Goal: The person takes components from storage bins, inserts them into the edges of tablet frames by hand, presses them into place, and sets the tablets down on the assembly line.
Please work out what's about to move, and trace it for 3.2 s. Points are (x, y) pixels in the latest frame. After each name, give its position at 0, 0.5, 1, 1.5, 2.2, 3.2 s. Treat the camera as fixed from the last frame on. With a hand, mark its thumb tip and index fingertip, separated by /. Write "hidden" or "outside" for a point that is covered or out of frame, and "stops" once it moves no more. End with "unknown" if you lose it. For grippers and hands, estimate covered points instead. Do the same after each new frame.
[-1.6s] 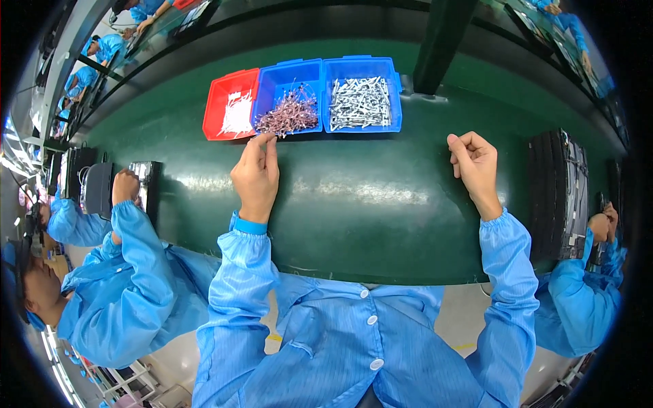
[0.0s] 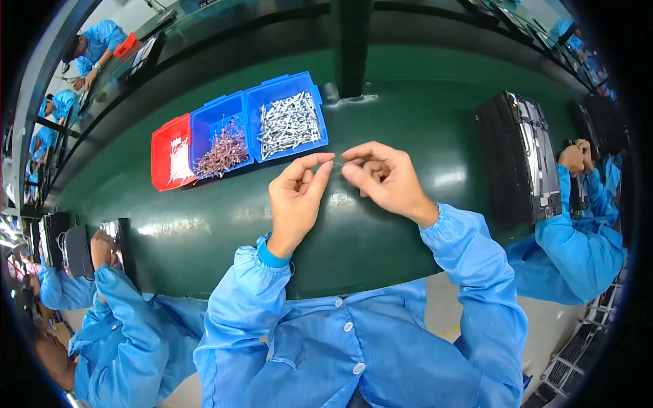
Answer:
thin pink wire component: (338, 160) (343, 172) (344, 174) (344, 172) (341, 171) (356, 182)
left hand: (330, 168)/(330, 156) (334, 177)/(335, 165) (337, 178)/(335, 158) (338, 179)/(340, 169) (326, 175)/(331, 168) (342, 183)/(341, 181)
right hand: (350, 165)/(347, 158) (351, 178)/(350, 172) (351, 181)/(353, 176) (350, 180)/(351, 175) (352, 179)/(355, 176) (369, 142)/(368, 144)

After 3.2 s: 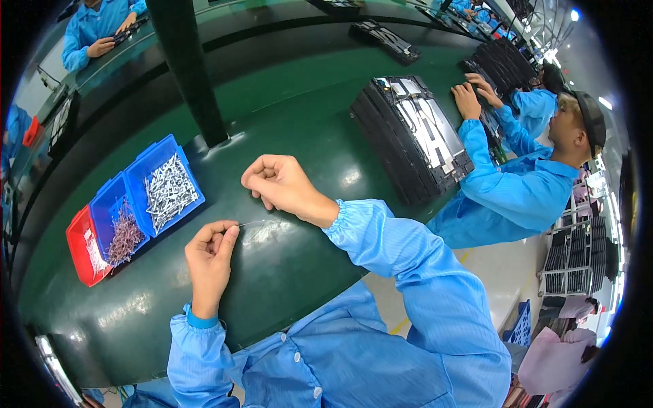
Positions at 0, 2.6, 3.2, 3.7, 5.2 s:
open tablet frame with silver panel: (386, 41) (386, 41) (386, 41) (386, 41) (316, 42)
thin pink wire component: (248, 223) (246, 223) (246, 223) (247, 223) (259, 215)

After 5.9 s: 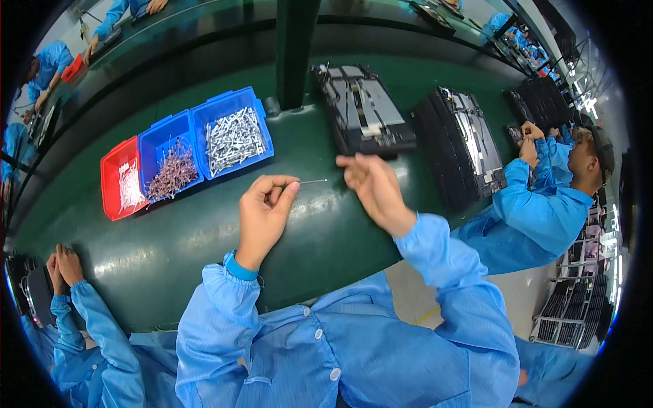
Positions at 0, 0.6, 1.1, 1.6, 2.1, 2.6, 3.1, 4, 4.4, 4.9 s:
stack of black tablet frames: (459, 146) (459, 146) (459, 146) (459, 146) (459, 146) (422, 94) (364, 38) hidden hidden hidden
open tablet frame with silver panel: (363, 108) (343, 212) (341, 218) (325, 246) stops
thin pink wire component: (310, 182) (325, 210) (322, 213) (290, 232) (261, 232) (281, 228) (276, 220) (286, 220) (280, 220) (279, 221)
left hand: (294, 190)/(293, 184) (316, 217)/(314, 208) (313, 221)/(312, 213) (282, 242)/(280, 234) (248, 241)/(247, 236) (272, 234)/(271, 230) (266, 226)/(265, 222) (280, 236)/(275, 221) (273, 221)/(271, 220) (274, 223)/(272, 222)
right hand: (361, 156)/(354, 162) (384, 243)/(377, 227) (354, 161)/(361, 146) (352, 177)/(353, 164) (520, 198)/(517, 197) (471, 122)/(459, 126) (387, 65)/(390, 68) (300, 231)/(300, 225) (294, 225)/(296, 221) (291, 225)/(290, 219)

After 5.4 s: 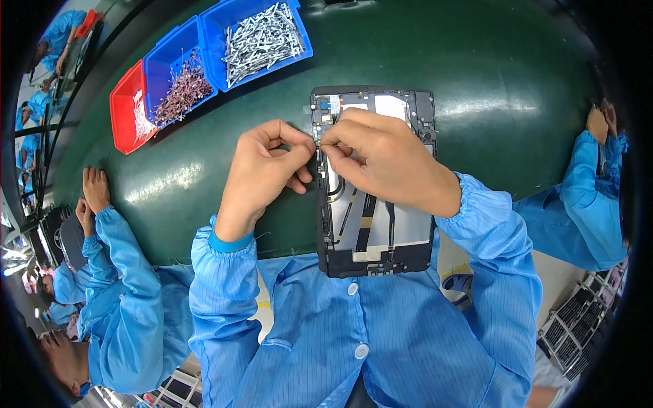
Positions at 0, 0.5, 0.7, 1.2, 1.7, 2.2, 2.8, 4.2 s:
small silver button strip: hidden hidden hidden hidden hidden (272, 54) (289, 88) (426, 140)
left hand: (311, 144)/(308, 145) (312, 149)/(307, 147) (313, 149)/(309, 146) (327, 146)/(318, 139) (321, 128)/(316, 129) (276, 97)/(267, 92) (281, 100)/(285, 95) (322, 203)/(290, 149)
right hand: (334, 157)/(340, 149) (336, 157)/(339, 149) (343, 155)/(351, 150) (345, 111)/(351, 106) (278, 43)/(280, 36) (280, 51)/(286, 44) (292, 94)/(293, 91) (431, 136)/(430, 138)

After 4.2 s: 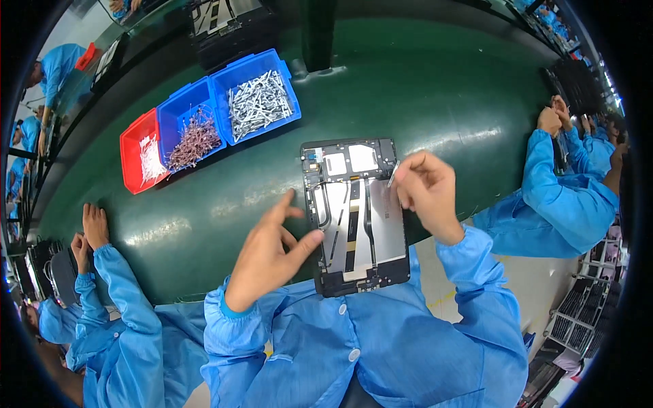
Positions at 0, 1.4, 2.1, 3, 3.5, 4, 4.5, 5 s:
open tablet frame with silver panel: (355, 216) (331, 95) (341, 102) (349, 106) (320, 103) (211, 102) (117, 62) (95, 83)
small silver button strip: (393, 175) (376, 141) (379, 155) (388, 162) hidden hidden hidden hidden
left hand: (315, 235)/(285, 194) (343, 154)/(338, 123) (348, 158)/(334, 113) (357, 162)/(337, 115) (345, 159)/(340, 151) (311, 167)/(315, 155) (347, 181)/(342, 150) (271, 138)/(266, 135)
right hand: (396, 171)/(396, 173) (382, 140)/(385, 139) (386, 157)/(389, 155) (392, 167)/(396, 133) (441, 120)/(442, 97) (340, 75)/(310, 94) (131, 62)/(143, 66) (369, 54)/(360, 57)

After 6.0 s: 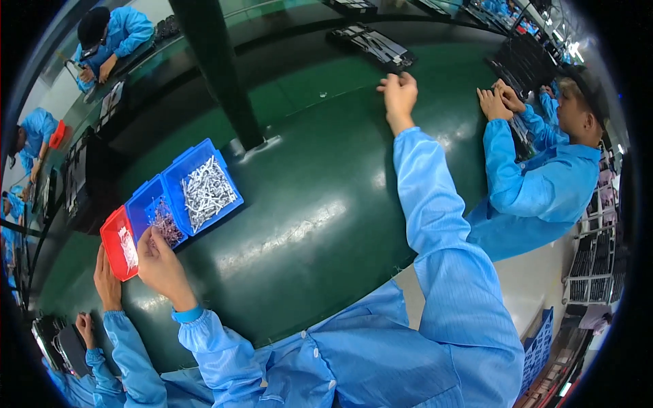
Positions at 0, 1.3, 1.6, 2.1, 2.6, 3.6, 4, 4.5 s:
open tablet frame with silver panel: (372, 47) (341, 178) (326, 256) (325, 260) (300, 289) stops
thin pink wire component: (152, 227) (242, 232) (311, 245) (321, 253) (312, 291) (264, 288) (260, 270) (259, 271)
left hand: (154, 230)/(151, 230) (236, 241)/(229, 229) (305, 254)/(305, 247) (315, 261)/(314, 255) (306, 300)/(303, 296) (257, 291)/(253, 286) (255, 275)/(253, 266) (254, 273)/(254, 273)
right hand: (391, 74)/(398, 71) (372, 218)/(356, 245) (363, 327)/(345, 338) (341, 190)/(354, 167) (308, 231)/(320, 198) (277, 291)/(272, 286) (269, 272)/(268, 267) (273, 277)/(272, 274)

